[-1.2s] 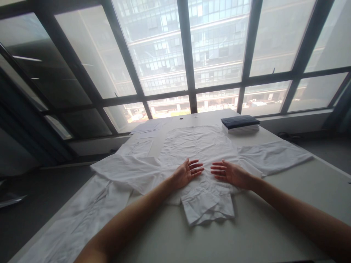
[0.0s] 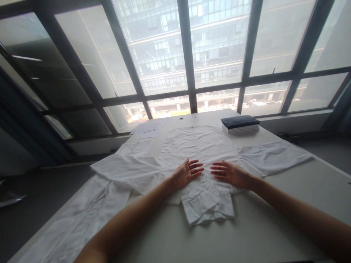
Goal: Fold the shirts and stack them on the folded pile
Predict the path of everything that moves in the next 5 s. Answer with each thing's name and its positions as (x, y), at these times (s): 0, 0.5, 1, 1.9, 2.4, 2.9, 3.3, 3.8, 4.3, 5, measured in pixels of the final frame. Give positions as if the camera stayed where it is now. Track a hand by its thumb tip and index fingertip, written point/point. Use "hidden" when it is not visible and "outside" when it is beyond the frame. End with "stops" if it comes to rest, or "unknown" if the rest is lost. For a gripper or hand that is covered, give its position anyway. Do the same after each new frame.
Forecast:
right hand: (221, 161)/(214, 164) (233, 155)/(231, 152) (236, 153)/(233, 150) (236, 154)/(232, 151) (236, 154)/(232, 152) (236, 154)/(232, 152) (236, 154)/(232, 152) (233, 153)/(230, 152) (229, 154)/(222, 156) (231, 154)/(224, 153)

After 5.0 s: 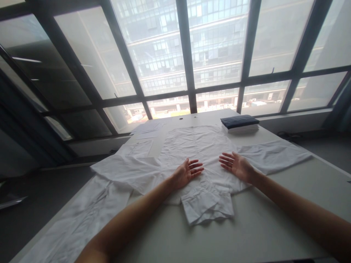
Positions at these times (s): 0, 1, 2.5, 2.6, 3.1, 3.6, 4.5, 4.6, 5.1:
left hand: (189, 158)/(198, 160) (189, 158)/(198, 160) (189, 158)/(198, 160) (189, 158)/(198, 160) (189, 158)/(199, 160) (179, 157)/(182, 155) (193, 164)/(197, 164) (190, 163)/(193, 162) (188, 166)/(189, 161)
right hand: (231, 153)/(224, 152) (231, 153)/(224, 154) (227, 163)/(216, 162) (229, 163)/(219, 161) (240, 156)/(234, 152) (229, 158)/(223, 156) (228, 158)/(223, 156) (228, 158)/(223, 157) (223, 160)/(219, 160)

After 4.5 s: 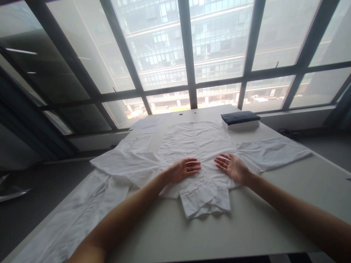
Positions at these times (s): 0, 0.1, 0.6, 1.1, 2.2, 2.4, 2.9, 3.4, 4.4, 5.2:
left hand: (192, 160)/(196, 160) (189, 159)/(191, 158) (186, 162)/(188, 157) (186, 162)/(187, 155) (193, 164)/(193, 153) (197, 151)/(197, 143) (198, 155)/(197, 147) stops
right hand: (226, 155)/(222, 153) (226, 154)/(222, 153) (222, 157)/(217, 156) (215, 172)/(210, 164) (210, 156)/(205, 151) (209, 138)/(200, 139) (236, 128)/(227, 127) (234, 133)/(227, 131) (221, 136)/(217, 136) (222, 137)/(217, 136)

